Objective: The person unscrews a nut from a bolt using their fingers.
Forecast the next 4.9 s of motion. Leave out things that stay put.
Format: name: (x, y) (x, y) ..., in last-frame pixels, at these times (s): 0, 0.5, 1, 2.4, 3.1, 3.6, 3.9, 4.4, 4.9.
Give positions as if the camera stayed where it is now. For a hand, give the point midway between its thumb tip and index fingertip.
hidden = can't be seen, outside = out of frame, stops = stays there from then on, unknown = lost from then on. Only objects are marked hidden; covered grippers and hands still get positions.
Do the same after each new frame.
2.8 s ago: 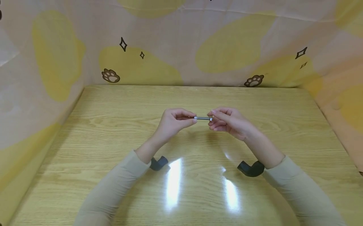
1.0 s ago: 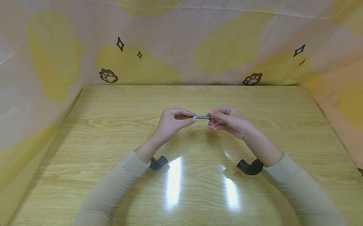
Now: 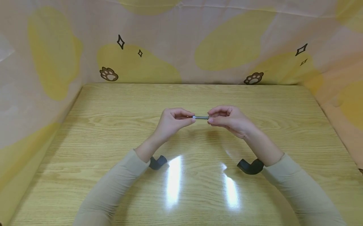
small silver nut: (210, 118) (209, 119) (210, 118) (217, 117) (221, 120) (222, 124) (220, 126) stops
right hand: (208, 117) (206, 116) (207, 116) (214, 117) (219, 121) (219, 125) (217, 127) (215, 129) (216, 130)

